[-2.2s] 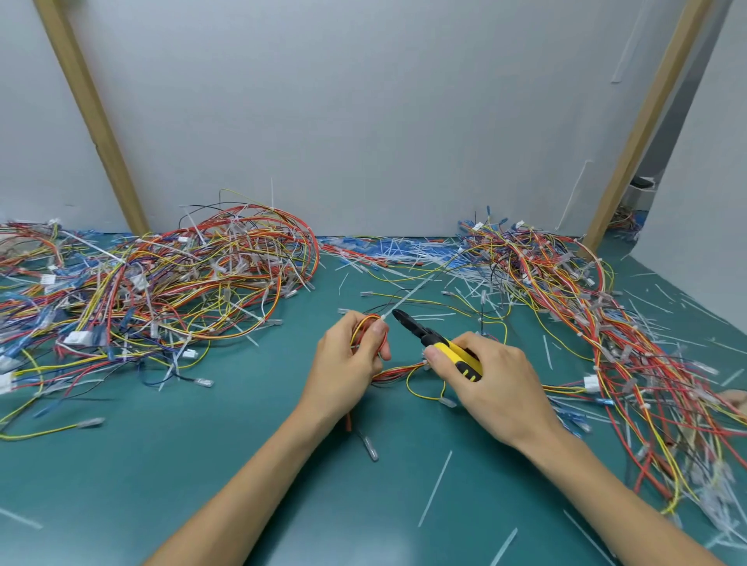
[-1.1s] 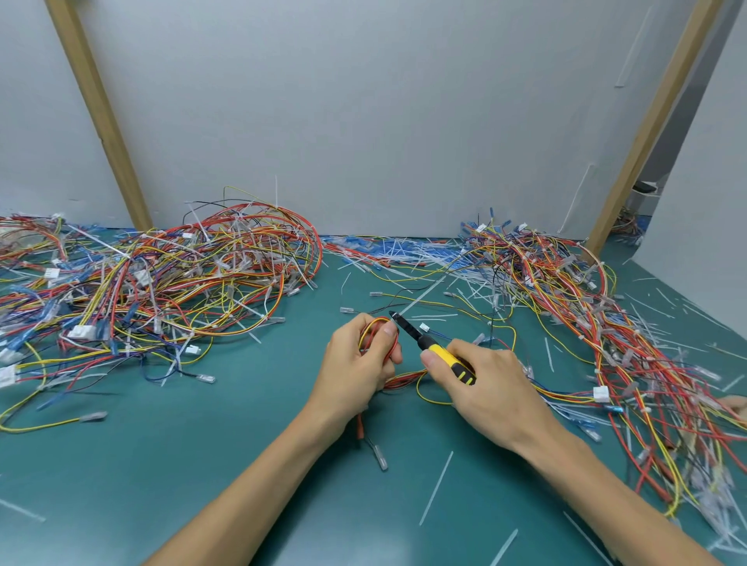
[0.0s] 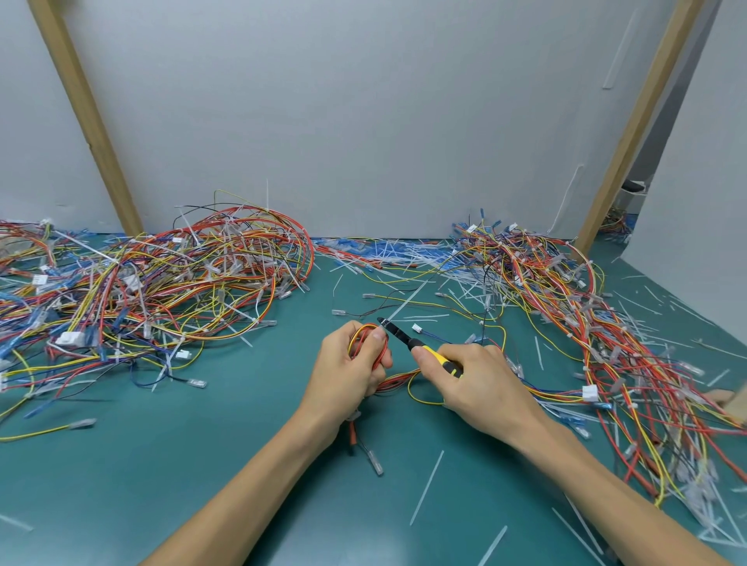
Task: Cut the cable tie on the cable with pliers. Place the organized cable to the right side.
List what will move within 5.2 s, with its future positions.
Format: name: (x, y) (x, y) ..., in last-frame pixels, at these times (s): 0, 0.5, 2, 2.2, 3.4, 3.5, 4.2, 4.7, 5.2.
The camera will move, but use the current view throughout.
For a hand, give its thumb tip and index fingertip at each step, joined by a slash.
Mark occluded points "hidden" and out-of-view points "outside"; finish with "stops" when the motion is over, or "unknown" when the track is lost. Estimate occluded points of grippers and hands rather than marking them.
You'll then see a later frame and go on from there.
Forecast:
yellow and black cutting pliers: (425, 349) (426, 347) (513, 294) (488, 321) (441, 368) (445, 378) stops
red and yellow cable bundle: (396, 380) (397, 381) (446, 301) (422, 212) (345, 353) (343, 352) (361, 345) stops
left hand: (381, 327)/(381, 354) (383, 326)/(383, 355) (454, 298)/(446, 302) (423, 205)/(422, 215) (359, 304)/(374, 288) (358, 303)/(373, 286) (374, 302)/(379, 296) (379, 314)/(388, 309) (373, 313)/(387, 313)
right hand: (418, 348)/(459, 384) (421, 349)/(458, 383) (510, 298)/(496, 310) (474, 332)/(475, 309) (435, 358)/(439, 340) (451, 326)/(446, 326) (379, 268)/(374, 270) (394, 284)/(383, 286) (391, 292)/(385, 286)

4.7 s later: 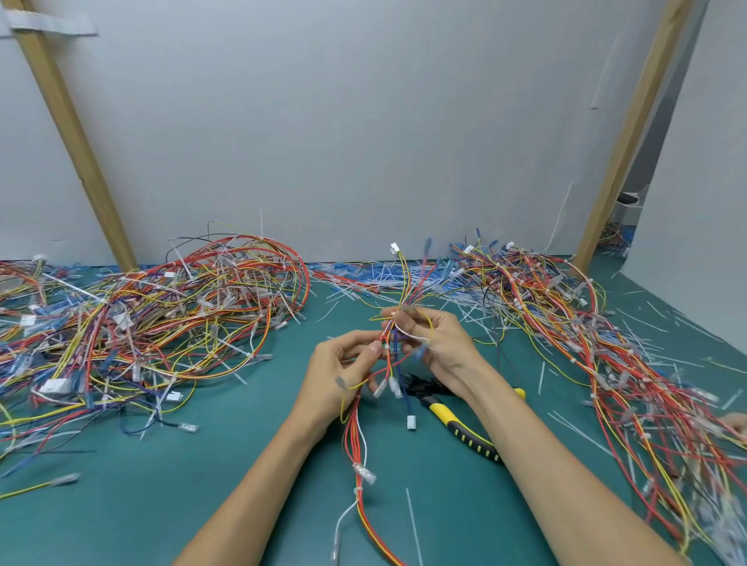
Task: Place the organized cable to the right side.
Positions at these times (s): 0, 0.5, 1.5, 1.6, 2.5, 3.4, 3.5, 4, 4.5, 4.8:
red and yellow cable bundle: (366, 379) (364, 379) (367, 374) (371, 374) (382, 378) (370, 367) (359, 366) (369, 369) (406, 368) (395, 372)
left hand: (377, 345)/(386, 340) (371, 345)/(385, 344) (371, 337)/(387, 343) (376, 344)/(387, 353) (384, 355)/(402, 358) (374, 340)/(385, 335) (365, 334)/(375, 328) (376, 341)/(384, 332) (388, 371)/(411, 372) (385, 380)/(407, 378)
right hand: (391, 315)/(380, 317) (388, 322)/(382, 316) (403, 310)/(400, 308) (409, 308)/(405, 304) (431, 303)/(428, 292) (422, 304)/(426, 293) (412, 312)/(415, 293) (403, 302)/(399, 287) (423, 309)/(435, 279) (440, 305)/(453, 283)

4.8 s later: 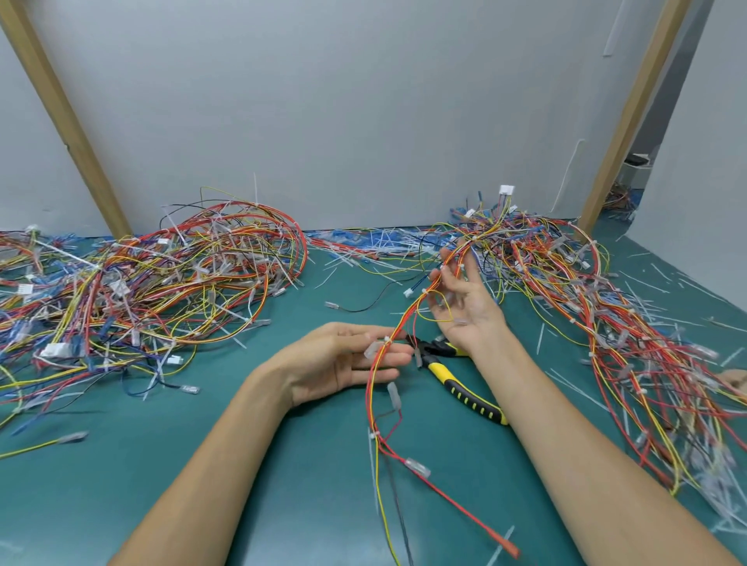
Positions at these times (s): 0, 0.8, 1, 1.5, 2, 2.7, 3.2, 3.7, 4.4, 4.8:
red and yellow cable bundle: (393, 334) (386, 327) (369, 305) (392, 313) (408, 310) (414, 339) (403, 301) (402, 280) (456, 256) (560, 200)
left hand: (382, 341)/(405, 339) (383, 324)/(398, 324) (366, 306)/(374, 302) (393, 315)/(390, 328) (360, 355)/(370, 347) (366, 319)/(363, 319) (354, 312)/(350, 312) (352, 313)/(349, 314) (394, 313)/(383, 327) (559, 414)/(563, 362)
right hand: (438, 268)/(452, 245) (440, 248)/(436, 251) (424, 255)/(429, 245) (406, 270)/(433, 240) (426, 269)/(445, 239) (415, 278)/(413, 242) (412, 284)/(406, 239) (415, 283)/(401, 237) (447, 244)/(442, 193) (532, 133)/(520, 82)

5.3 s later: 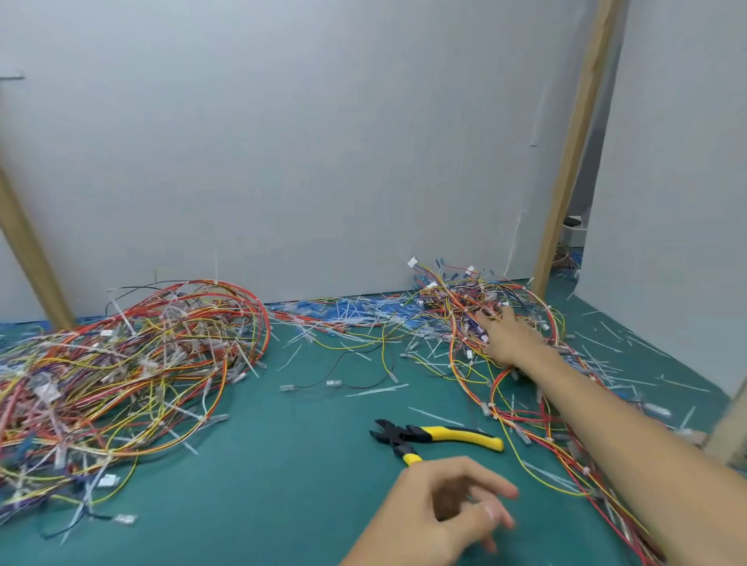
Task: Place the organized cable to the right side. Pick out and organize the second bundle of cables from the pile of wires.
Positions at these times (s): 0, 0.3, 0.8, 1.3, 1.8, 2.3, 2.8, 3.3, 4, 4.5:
red and yellow cable bundle: hidden hidden hidden (228, 289) (250, 259) (267, 102) (329, 241) (314, 420) (333, 400) (374, 475)
left hand: (496, 499)/(512, 489) (424, 457)/(442, 462) (298, 406)/(311, 397) (237, 399)/(242, 371) (242, 396)/(248, 372) (243, 393)/(238, 365) (230, 377)/(247, 369) (254, 359)/(268, 356) (308, 316)/(314, 291) (359, 383)/(356, 385)
right hand: (494, 344)/(480, 314) (410, 377)/(411, 347) (378, 456)/(356, 410) (274, 298)/(269, 300) (252, 255)/(258, 258) (285, 95)/(281, 101) (346, 246)/(340, 242) (339, 442)/(328, 445) (354, 429)/(349, 438) (373, 389)/(362, 385)

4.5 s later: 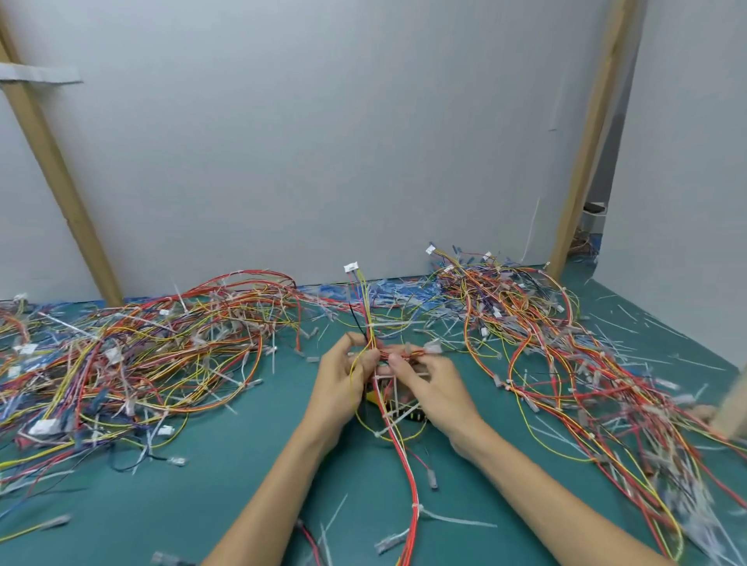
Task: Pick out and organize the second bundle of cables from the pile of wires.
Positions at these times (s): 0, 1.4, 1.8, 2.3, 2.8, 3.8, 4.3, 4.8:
red and yellow cable bundle: (392, 429) (413, 436) (414, 441) (417, 438) (420, 437) (399, 442) (402, 445) (418, 441)
left hand: (379, 352)/(376, 354) (382, 355)/(381, 355) (383, 360)/(380, 358) (384, 359)/(385, 358) (376, 356)/(379, 345) (364, 351)/(367, 342) (372, 351)/(376, 342) (360, 328)/(360, 329)
right hand: (392, 357)/(381, 353) (395, 367)/(397, 357) (394, 370)/(401, 390) (394, 365)/(407, 388) (393, 375)/(398, 365) (378, 393)/(377, 389) (372, 399)/(376, 399) (397, 373)/(409, 378)

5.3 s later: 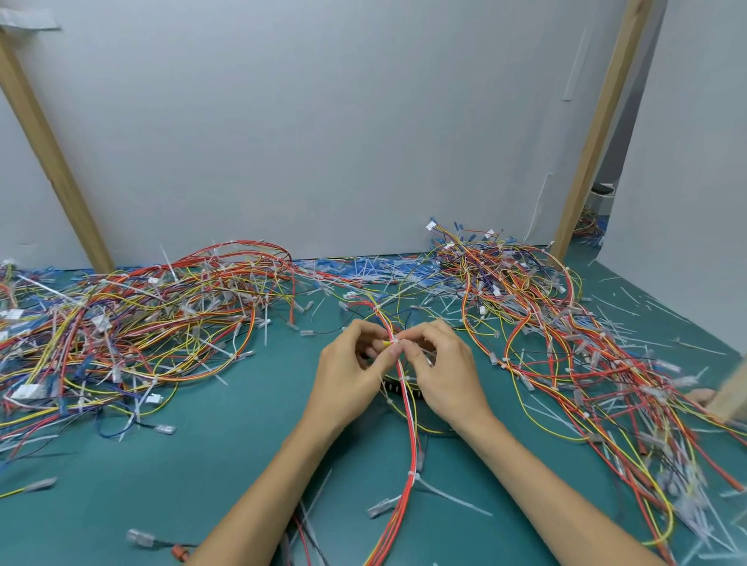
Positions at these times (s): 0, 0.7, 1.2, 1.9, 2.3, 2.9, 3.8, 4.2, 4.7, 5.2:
red and yellow cable bundle: (410, 414) (436, 403) (439, 401) (441, 404) (440, 409) (429, 392) (437, 386) (434, 387) (423, 493) (441, 453)
left hand: (399, 347)/(388, 340) (330, 316)/(323, 308) (294, 330)/(308, 331) (289, 328)/(287, 342) (283, 336)/(282, 347) (272, 339)/(280, 341) (235, 367)/(246, 359) (300, 347)/(295, 352) (290, 334)/(296, 329) (334, 360)/(336, 357)
right hand: (404, 342)/(397, 342) (448, 325)/(441, 326) (446, 329)/(439, 328) (441, 337)/(435, 337) (432, 341)/(429, 339) (287, 352)/(292, 345) (329, 356)/(332, 350) (327, 350)/(331, 342) (331, 358)/(328, 349) (346, 333)/(359, 336)

